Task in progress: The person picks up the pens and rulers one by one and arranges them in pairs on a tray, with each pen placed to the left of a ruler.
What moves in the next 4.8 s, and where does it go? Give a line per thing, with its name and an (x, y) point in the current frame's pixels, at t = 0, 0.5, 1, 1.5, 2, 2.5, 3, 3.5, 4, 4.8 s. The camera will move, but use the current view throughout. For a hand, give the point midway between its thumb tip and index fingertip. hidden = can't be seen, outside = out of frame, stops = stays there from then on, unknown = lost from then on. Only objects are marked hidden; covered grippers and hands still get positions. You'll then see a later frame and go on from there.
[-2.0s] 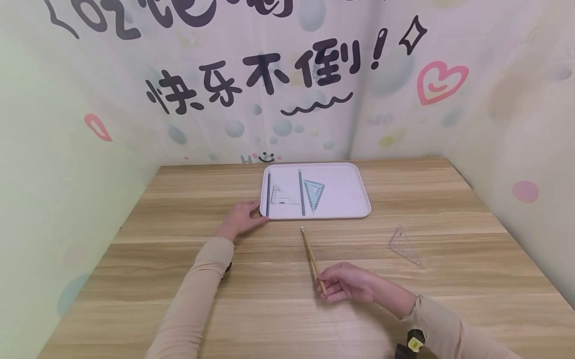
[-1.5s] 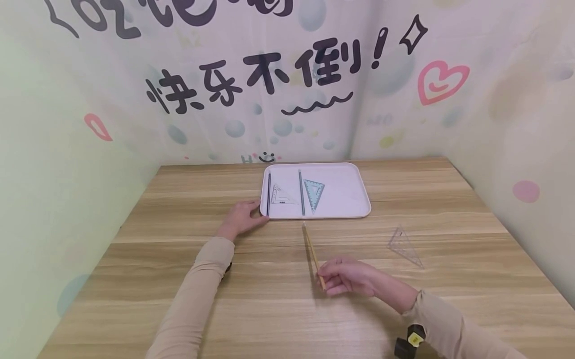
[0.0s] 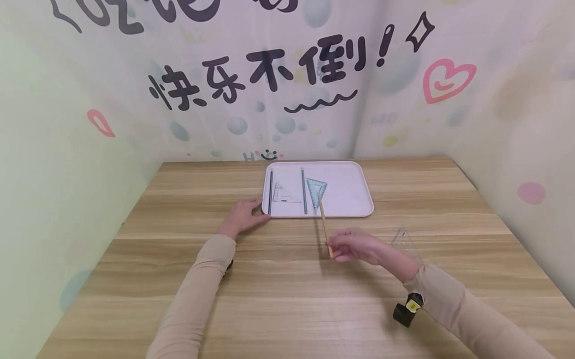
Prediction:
yellow pencil: (325, 226) (329, 205) (331, 198) (334, 193) stops
right hand: (326, 245) (329, 227) (330, 218) (333, 211) (333, 208) (335, 204) (333, 203) (334, 203) stops

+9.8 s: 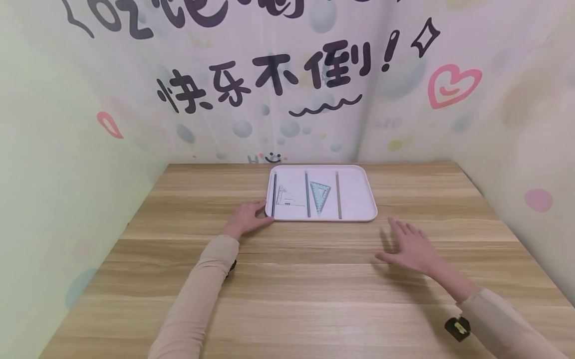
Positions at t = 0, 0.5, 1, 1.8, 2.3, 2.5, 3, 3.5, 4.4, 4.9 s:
right hand: (382, 235) (397, 239) (407, 242) (402, 250) (401, 247) (401, 247) (402, 243) (405, 243) (411, 246) (408, 248)

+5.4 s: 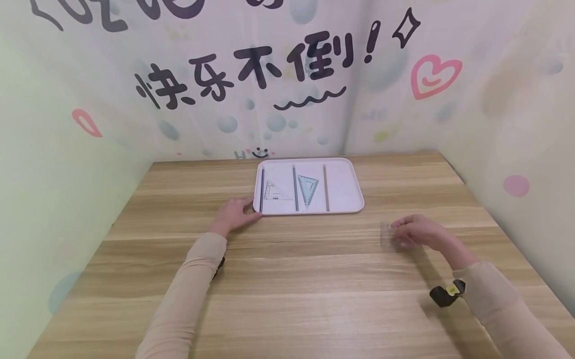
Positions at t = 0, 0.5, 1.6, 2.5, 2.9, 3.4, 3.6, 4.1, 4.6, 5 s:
clear purple triangle ruler: (388, 235) (386, 229) (374, 210) (356, 199) (351, 196) (346, 193) (344, 192) (340, 189) stops
right hand: (391, 232) (391, 225) (378, 205) (361, 195) (358, 194) (351, 191) (348, 189) (344, 185) stops

